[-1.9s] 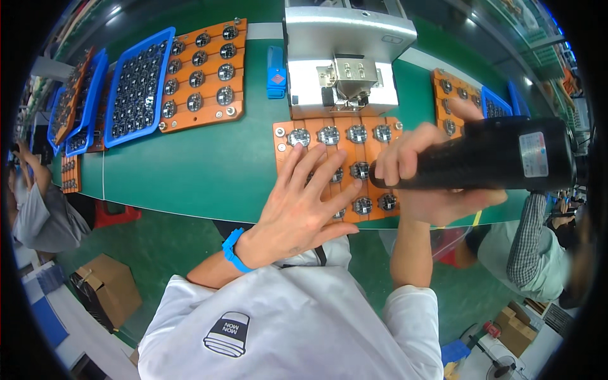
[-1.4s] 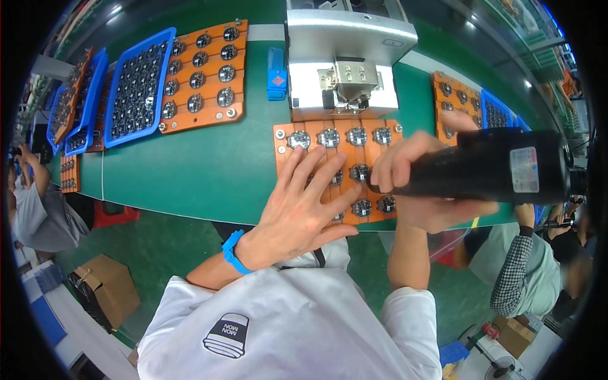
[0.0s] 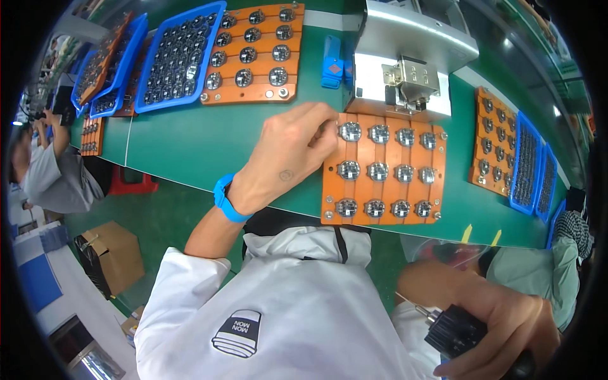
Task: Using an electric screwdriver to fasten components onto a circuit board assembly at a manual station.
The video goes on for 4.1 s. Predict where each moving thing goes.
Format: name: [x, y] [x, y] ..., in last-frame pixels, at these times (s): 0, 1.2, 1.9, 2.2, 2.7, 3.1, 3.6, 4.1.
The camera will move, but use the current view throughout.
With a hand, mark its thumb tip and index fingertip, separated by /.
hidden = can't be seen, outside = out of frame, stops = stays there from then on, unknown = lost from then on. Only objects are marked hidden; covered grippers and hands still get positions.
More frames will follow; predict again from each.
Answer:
black electric screwdriver: [475, 342] [491, 317] [530, 93] [530, 88] [492, 239] [477, 237] [501, 213] [523, 97]
left hand: [331, 125]/[332, 121] [329, 229]/[318, 169] [350, 227]/[342, 176] [353, 232]/[344, 183] [348, 227]/[356, 208] stops

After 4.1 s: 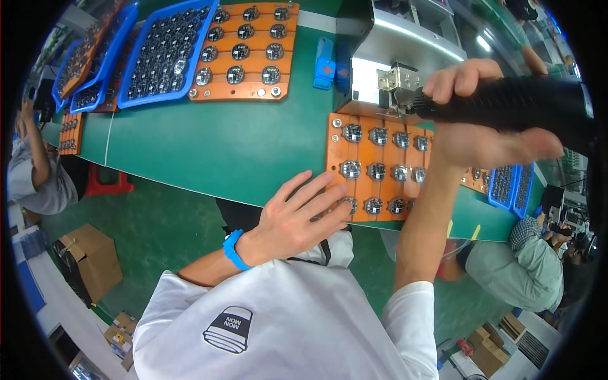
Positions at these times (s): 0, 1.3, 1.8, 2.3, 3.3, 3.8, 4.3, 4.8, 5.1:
black electric screwdriver: [508, 104] [442, 278] [508, 138] [511, 116] [482, 253] [480, 257] [478, 257] [484, 247] [482, 235]
right hand: [553, 179]/[522, 43] [430, 246]/[383, 246] [552, 219]/[539, 77] [549, 195]/[530, 63] [506, 283]/[519, 209] [502, 287]/[516, 217] [499, 289]/[515, 218] [497, 298]/[515, 204] [492, 279]/[497, 186]

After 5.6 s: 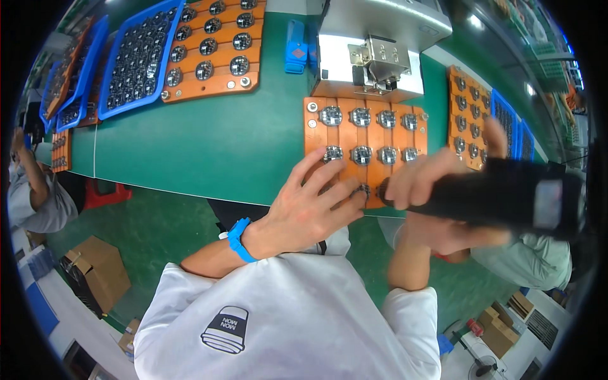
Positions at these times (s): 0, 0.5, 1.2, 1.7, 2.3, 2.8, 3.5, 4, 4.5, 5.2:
black electric screwdriver: [486, 196] [506, 73] [487, 238] [470, 248] [491, 236] [492, 230] [509, 209] [508, 81] [516, 88] [505, 189]
orange fixture plate with circuit boards: [371, 154] [371, 154] [371, 154] [371, 154] [371, 154] [374, 157] [339, 155] [334, 154] stops
left hand: [352, 212]/[356, 197] [350, 212]/[352, 199] [353, 216]/[355, 192] [351, 216]/[354, 194] [346, 220]/[350, 183] [329, 219]/[316, 194] [297, 215]/[278, 207] [301, 220]/[279, 201] [334, 222]/[333, 201] [332, 229]/[331, 206]

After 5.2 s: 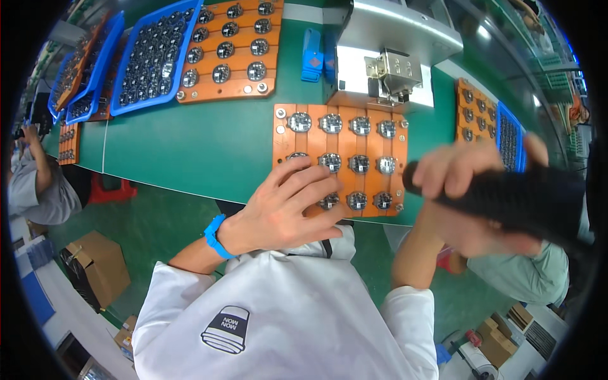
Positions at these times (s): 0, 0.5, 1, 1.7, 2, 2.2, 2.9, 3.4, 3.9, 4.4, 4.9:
black electric screwdriver: [502, 196] [483, 226] [476, 237] [511, 93] [511, 123] [493, 228] [480, 244] [470, 255] [459, 264] [497, 227] [516, 94]
left hand: [337, 232]/[337, 209] [339, 224]/[352, 206] [337, 216]/[351, 203] [339, 218]/[351, 204] [338, 219]/[349, 205] [338, 219]/[343, 206] stops
right hand: [539, 267]/[536, 118] [502, 277]/[500, 157] [483, 282]/[474, 150] [559, 210]/[539, 33] [557, 214]/[525, 49] [525, 288]/[531, 142] unknown

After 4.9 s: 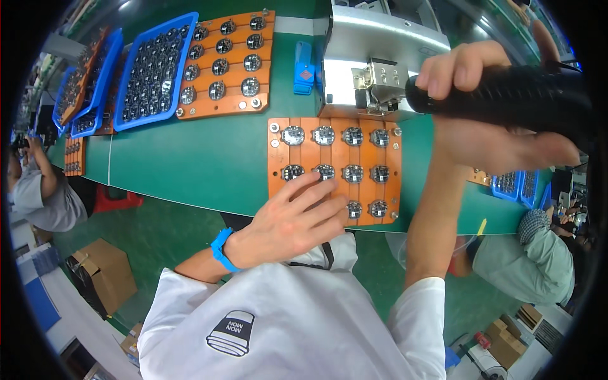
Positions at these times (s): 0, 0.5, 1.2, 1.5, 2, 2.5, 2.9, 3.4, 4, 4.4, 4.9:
black electric screwdriver: [505, 97] [476, 68] [498, 81] [517, 150] [502, 170] [494, 170] [517, 118] [488, 67] [495, 178] [489, 190] [496, 170]
left hand: [334, 227]/[339, 216] [334, 230]/[340, 215] [364, 222]/[370, 177] [369, 220]/[373, 176] [375, 223]/[376, 177] [379, 220]/[373, 178] [378, 224]/[376, 179] [377, 225]/[374, 179] [366, 223]/[368, 179] [365, 223]/[369, 180] [369, 218]/[362, 179]
right hand: [563, 222]/[522, 34] [501, 125]/[442, 16] [441, 93]/[405, 83] [555, 219]/[516, 65] [523, 212]/[492, 104] [508, 215]/[456, 96] [567, 219]/[530, 42] [469, 89]/[394, 70] [524, 224]/[487, 106] [508, 234]/[470, 116] [532, 223]/[479, 80]

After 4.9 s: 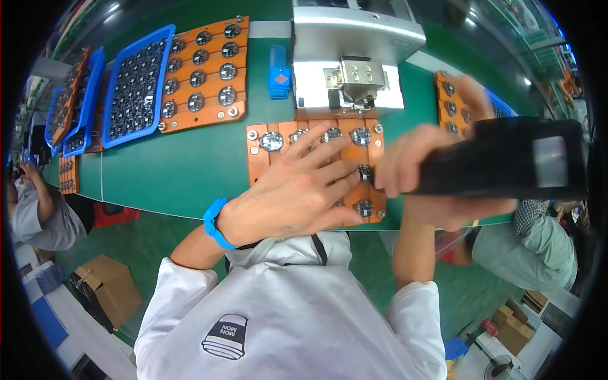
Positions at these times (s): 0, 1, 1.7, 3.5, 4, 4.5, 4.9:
black electric screwdriver: [485, 163] [502, 166] [480, 229] [493, 252] [471, 248] [454, 277] [515, 157]
left hand: [356, 219]/[348, 180] [355, 221]/[352, 181] [350, 243]/[358, 212] [347, 244]/[354, 215] [344, 242]/[353, 216] [345, 240]/[354, 216] [344, 239]/[349, 216]
right hand: [527, 219]/[461, 68] [553, 240]/[504, 60] [493, 277]/[483, 166] [522, 291]/[528, 164] [488, 293]/[479, 187] [457, 267]/[446, 197] [562, 209]/[549, 89]

